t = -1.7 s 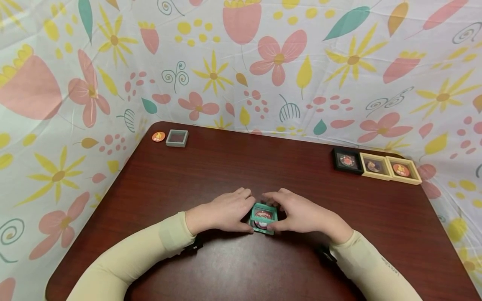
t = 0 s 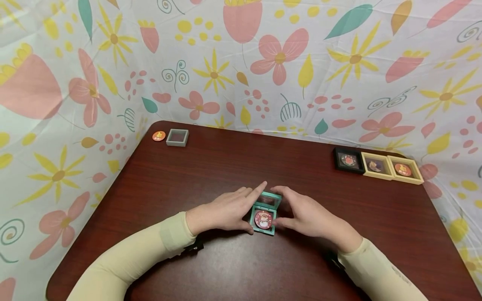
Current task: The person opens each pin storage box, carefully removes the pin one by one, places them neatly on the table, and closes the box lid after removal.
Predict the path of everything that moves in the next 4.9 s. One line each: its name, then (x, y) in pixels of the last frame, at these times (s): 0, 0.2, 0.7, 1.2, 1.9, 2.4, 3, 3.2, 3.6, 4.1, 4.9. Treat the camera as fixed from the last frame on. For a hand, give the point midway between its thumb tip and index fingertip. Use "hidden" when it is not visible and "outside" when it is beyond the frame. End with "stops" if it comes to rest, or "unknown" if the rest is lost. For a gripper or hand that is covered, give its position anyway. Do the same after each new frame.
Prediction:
red and white round pin: (263, 220) (263, 220) (263, 220) (263, 220) (263, 220) (266, 219) (266, 220) (267, 220) (267, 220) (264, 221) (243, 181)
left hand: (268, 208) (268, 208) (268, 208) (268, 208) (272, 209) (273, 219) (273, 223) (272, 223) (272, 222) (270, 222) (251, 182)

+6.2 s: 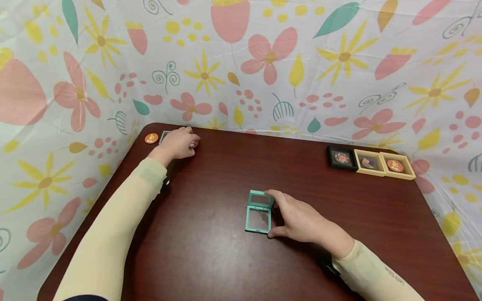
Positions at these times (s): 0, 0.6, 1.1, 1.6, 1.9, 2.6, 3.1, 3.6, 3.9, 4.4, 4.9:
left hand: (202, 144) (199, 146) (200, 144) (211, 138) (226, 142) (254, 171) (258, 193) (259, 196) (259, 198) (261, 207) (259, 214)

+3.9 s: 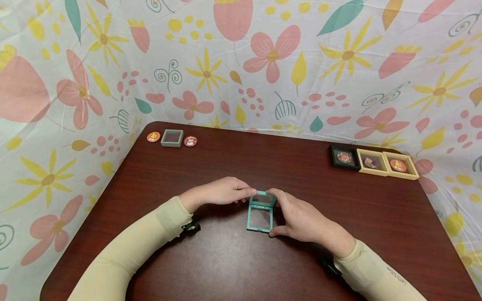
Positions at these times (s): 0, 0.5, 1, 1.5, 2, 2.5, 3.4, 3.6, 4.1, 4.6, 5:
teal pin storage box: (261, 212) (261, 216) (261, 216) (261, 217) (260, 218) (261, 218) (262, 218) (262, 218) (261, 218) (261, 219) (249, 193)
left hand: (261, 197) (263, 206) (261, 214) (256, 219) (258, 221) (260, 222) (260, 222) (260, 222) (259, 221) (262, 217) (250, 195)
right hand: (275, 212) (275, 214) (274, 218) (273, 222) (273, 220) (273, 220) (341, 161) (343, 156) stops

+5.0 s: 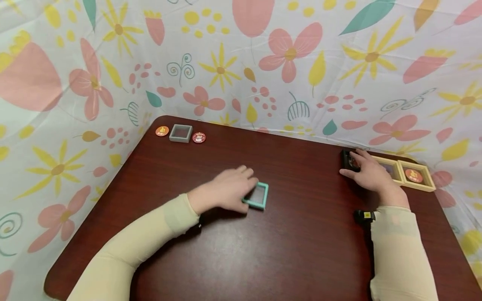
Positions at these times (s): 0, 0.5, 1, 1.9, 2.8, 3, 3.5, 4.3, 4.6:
teal pin storage box: (257, 195) (230, 146) (219, 139) stops
black pin storage box: (351, 161) (352, 162) (353, 161) (350, 163) (281, 188) (272, 199) (261, 217) (263, 220) (264, 220)
dark green and orange round pin: (354, 163) (354, 163) (354, 163) (350, 165) (283, 188) (274, 197) (263, 216) stops
left hand: (258, 196) (235, 147) (223, 140) (222, 140) (222, 139) (222, 139) (223, 139) (226, 135) (235, 142)
right hand: (354, 160) (354, 162) (354, 161) (350, 160) (281, 187) (274, 198) (263, 216) (268, 218) (268, 218)

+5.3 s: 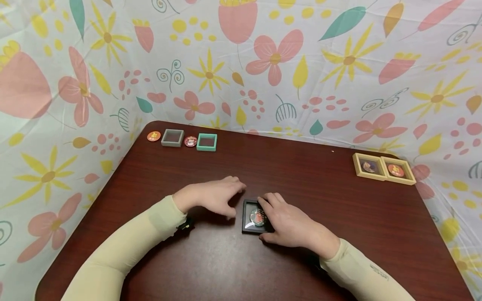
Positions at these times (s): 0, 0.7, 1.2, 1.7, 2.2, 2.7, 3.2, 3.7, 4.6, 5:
left hand: (247, 200) (255, 217) (254, 220) (254, 221) (254, 222) (254, 218) (259, 214) (263, 213) stops
right hand: (267, 217) (268, 218) (268, 220) (268, 221) (268, 220) (268, 215) (273, 205) (276, 197) (280, 195) (283, 211)

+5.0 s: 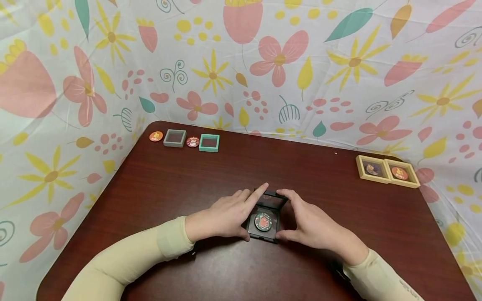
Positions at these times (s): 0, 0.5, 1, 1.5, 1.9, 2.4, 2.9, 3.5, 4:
left hand: (267, 213) (267, 213) (267, 212) (270, 212) (269, 226) (272, 228) (272, 227) (270, 224) (269, 215)

